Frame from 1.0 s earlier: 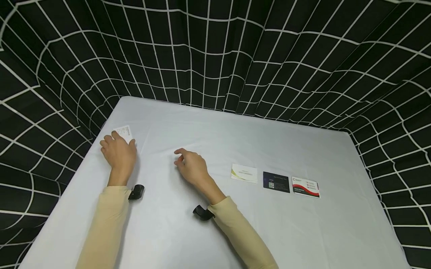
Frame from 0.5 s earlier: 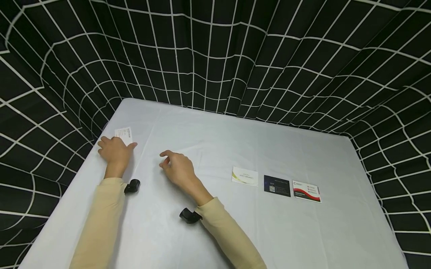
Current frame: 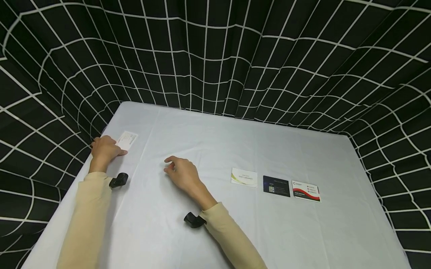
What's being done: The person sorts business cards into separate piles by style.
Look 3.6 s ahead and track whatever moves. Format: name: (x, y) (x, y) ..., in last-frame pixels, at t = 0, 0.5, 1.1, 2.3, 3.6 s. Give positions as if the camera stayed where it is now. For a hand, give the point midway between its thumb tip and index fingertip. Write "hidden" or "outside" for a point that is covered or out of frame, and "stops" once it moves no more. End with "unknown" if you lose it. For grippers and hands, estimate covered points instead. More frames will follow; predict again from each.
white business card with small text: (126, 141) (131, 143) (132, 142) (189, 154) (244, 176)
left hand: (124, 148) (128, 145) (128, 143) (181, 152) (236, 172)
right hand: (169, 166) (156, 154) (148, 135) (204, 150) (259, 174)

